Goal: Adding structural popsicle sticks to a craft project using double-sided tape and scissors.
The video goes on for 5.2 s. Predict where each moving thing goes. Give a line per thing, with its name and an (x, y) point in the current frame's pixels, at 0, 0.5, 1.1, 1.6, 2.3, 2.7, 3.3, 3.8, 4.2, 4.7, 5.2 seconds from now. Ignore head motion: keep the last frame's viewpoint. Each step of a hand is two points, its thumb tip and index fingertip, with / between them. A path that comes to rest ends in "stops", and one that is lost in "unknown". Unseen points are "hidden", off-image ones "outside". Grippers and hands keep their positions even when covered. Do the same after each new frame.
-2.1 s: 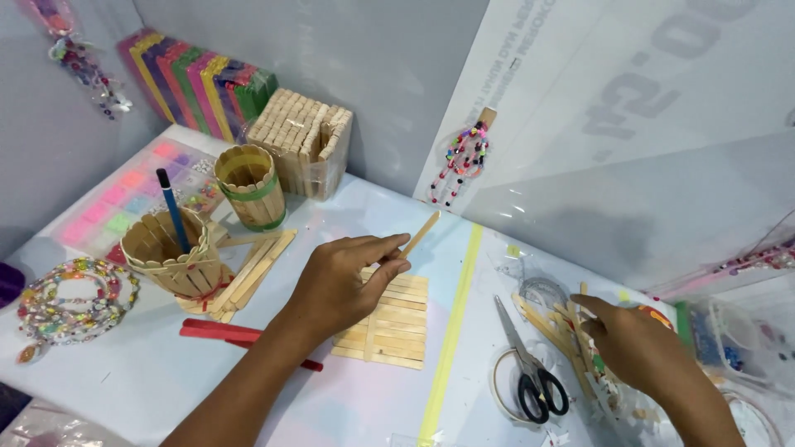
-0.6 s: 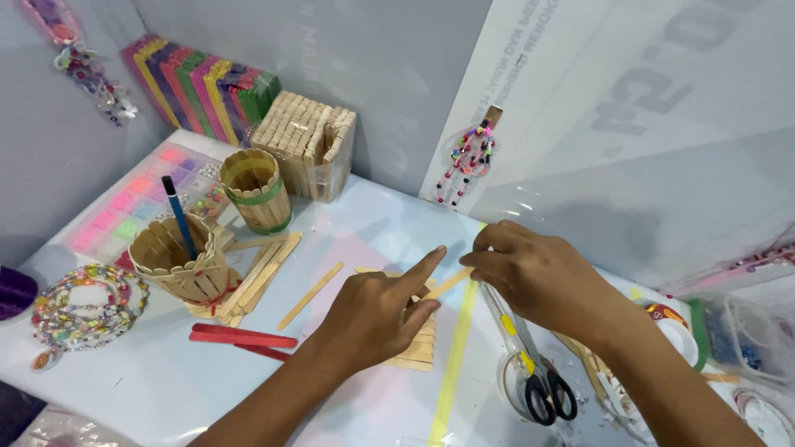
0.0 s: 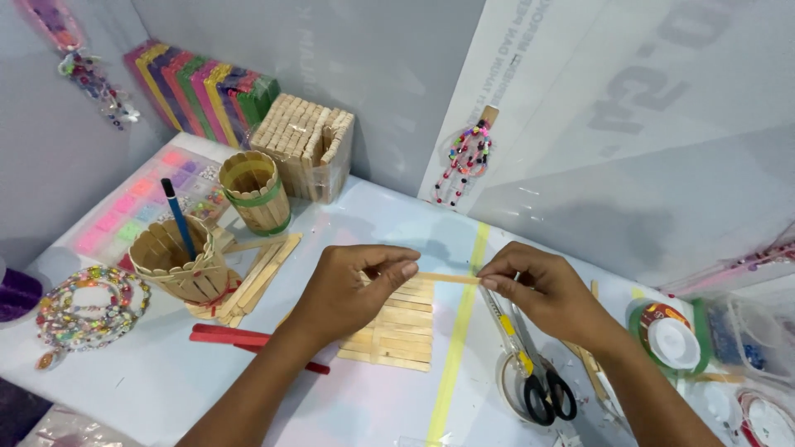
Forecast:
plain wooden popsicle stick: (441, 278) (425, 288) (429, 326) (459, 291) (441, 305) (412, 308) stops
square popsicle stick panel: (389, 324) (389, 324) (389, 324) (389, 323) (409, 335) stops
left hand: (408, 272)/(414, 250) (422, 288)/(425, 288) (420, 331)/(425, 319) (379, 294)/(382, 284) (372, 332)/(362, 319) (368, 300)/(380, 283) (376, 308)/(381, 294) stops
right hand: (487, 280)/(479, 279) (459, 306)/(454, 314) (467, 358)/(441, 356) (479, 333)/(468, 324) (465, 340)/(462, 324) (451, 329)/(444, 309) (449, 329)/(441, 309) (448, 331)/(442, 307) (457, 330)/(445, 309) (454, 328)/(445, 313) (456, 329)/(445, 320)

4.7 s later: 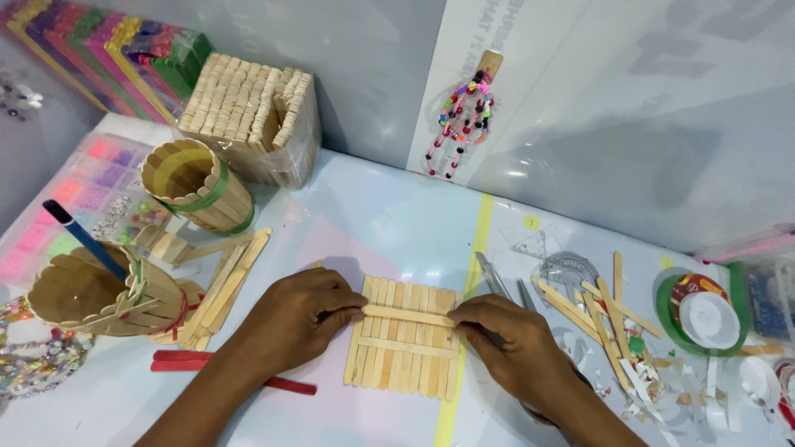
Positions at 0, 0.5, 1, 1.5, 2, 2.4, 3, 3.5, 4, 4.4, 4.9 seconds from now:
left hand: (361, 314)/(367, 301) (362, 316)/(368, 302) (361, 316)/(368, 301) (362, 316)/(369, 302) (361, 317)/(370, 302) (362, 316)/(370, 301) (362, 318)/(369, 302) (355, 309)/(369, 300) (382, 328)/(388, 323) (388, 336)/(384, 334) (384, 334)/(385, 330)
right hand: (458, 333)/(447, 317) (460, 332)/(447, 324) (458, 333)/(446, 325) (458, 334)/(446, 327) (457, 334)/(446, 327) (456, 335)/(446, 326) (458, 336)/(447, 327) (460, 335)/(447, 327) (458, 336)/(446, 325) (449, 338)/(446, 330) (424, 338)/(399, 318)

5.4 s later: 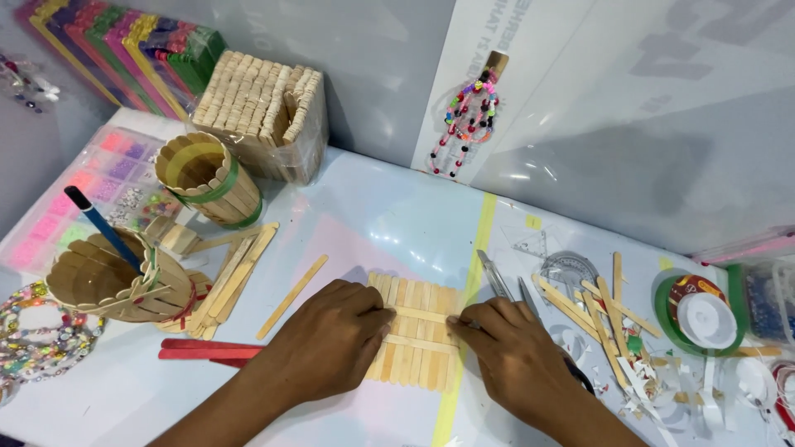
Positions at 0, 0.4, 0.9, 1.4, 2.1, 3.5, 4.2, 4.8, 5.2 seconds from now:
plain wooden popsicle stick: (414, 314) (433, 317) (419, 314) (412, 314) (414, 315) (412, 317) (414, 312) (427, 296) (440, 305)
square popsicle stick panel: (411, 334) (411, 334) (411, 334) (411, 334) (411, 334) (411, 334) (408, 332) (420, 314) (436, 318)
left hand: (385, 325)/(382, 327) (420, 354)/(414, 323) (412, 352)/(398, 334) (372, 331)/(375, 308) (377, 328)/(388, 306) (349, 301)/(365, 283) (361, 308)/(363, 299) (379, 289)/(373, 269) (397, 303)/(392, 306)
right hand: (478, 336)/(450, 319) (488, 329)/(449, 319) (485, 317)/(447, 320) (485, 321)/(447, 322) (468, 328)/(441, 309) (487, 334)/(463, 317) (472, 339)/(464, 322) (475, 326)/(472, 307) (479, 312)/(487, 333)

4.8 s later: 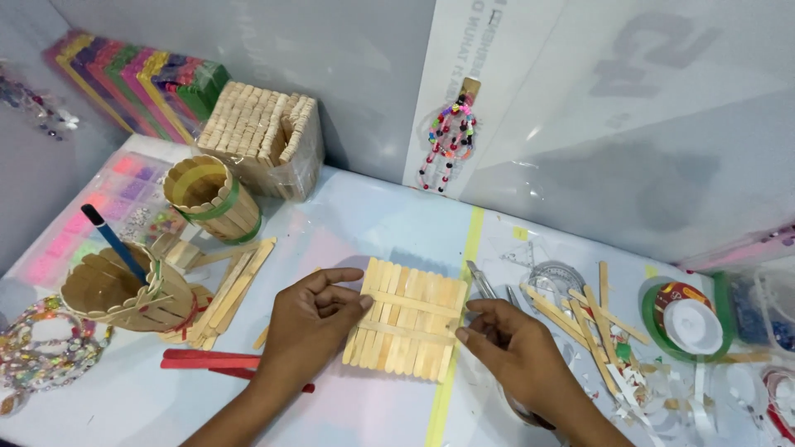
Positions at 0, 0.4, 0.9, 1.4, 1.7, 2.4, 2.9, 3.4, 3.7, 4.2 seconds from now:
plain wooden popsicle stick: (415, 304) (426, 312) (422, 319) (422, 317) (422, 321) (421, 324) (422, 326) (408, 346) (412, 336) (398, 340)
square popsicle stick panel: (407, 320) (422, 323) (418, 333) (418, 331) (417, 335) (417, 337) (418, 339) (408, 362) (409, 352) (400, 355)
left hand: (369, 298)/(363, 279) (385, 310)/(381, 314) (388, 311)/(370, 344) (392, 311)/(360, 347) (392, 316)/(349, 353) (389, 313)/(354, 349) (391, 315)/(354, 352) (388, 309)/(389, 315) (391, 317)/(354, 349) (393, 321)/(368, 353)
right hand: (462, 333)/(461, 316) (465, 319)/(473, 340) (460, 322)/(471, 342) (460, 320)/(459, 332) (456, 329)/(454, 333) (459, 331)/(462, 340) (460, 332)/(466, 344) (446, 348)/(455, 363) (450, 337)/(458, 350) (405, 326)/(412, 309)

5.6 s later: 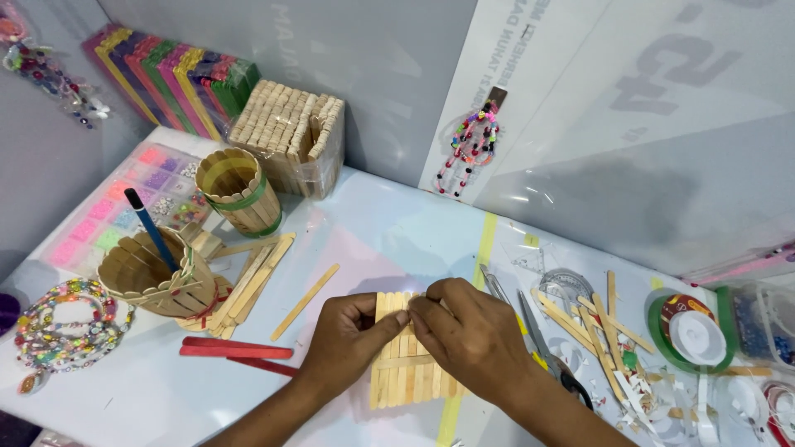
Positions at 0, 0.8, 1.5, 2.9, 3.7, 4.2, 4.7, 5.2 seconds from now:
plain wooden popsicle stick: hidden hidden hidden (415, 329) (427, 335) (431, 338) (422, 324) (426, 305)
square popsicle stick panel: (411, 351) (415, 348) (416, 352) (414, 347) (421, 347) (422, 352) (418, 337) (423, 320)
left hand: (406, 313)/(369, 340) (406, 312)/(365, 337) (409, 314)/(373, 339) (408, 312)/(371, 336) (414, 317)/(398, 339) (418, 322)/(396, 343) (406, 310)/(395, 330) (398, 295)/(361, 332)
right hand: (414, 304)/(419, 300) (418, 302)/(421, 298) (424, 293)/(425, 298) (418, 301)/(419, 299) (436, 302)/(433, 290) (422, 315)/(425, 317) (441, 320)/(433, 313) (457, 316)/(445, 308)

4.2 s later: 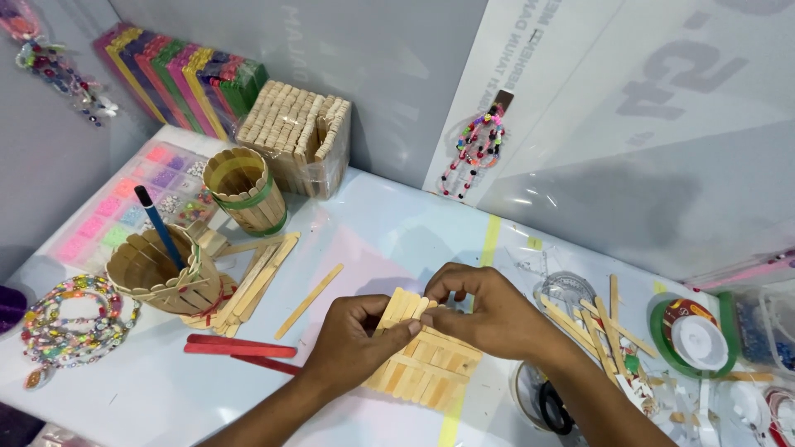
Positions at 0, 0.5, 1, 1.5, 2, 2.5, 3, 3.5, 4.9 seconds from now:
plain wooden popsicle stick: (434, 339) (424, 324) (429, 306) (432, 301) (428, 307) (427, 309) (405, 301) (419, 331) hidden
square popsicle stick panel: (425, 353) (421, 338) (426, 321) (428, 316) (422, 322) (422, 325) (397, 312) (405, 333) (435, 373)
clear plastic ruler: hidden hidden hidden hidden hidden hidden hidden outside (476, 336)
left hand: (420, 323)/(399, 343) (409, 311)/(398, 330) (401, 295)/(364, 332) (392, 291)/(382, 321) (413, 309)/(403, 328) (406, 302)/(371, 340) (387, 284)/(379, 281) (421, 299)/(424, 292) (467, 340)/(462, 310)
right hand: (425, 316)/(428, 318) (443, 321)/(436, 314) (460, 317)/(447, 309) (470, 302)/(492, 324) (453, 310)/(458, 320) (452, 315)/(473, 326) (495, 439)/(502, 407) outside (494, 326)/(498, 287)

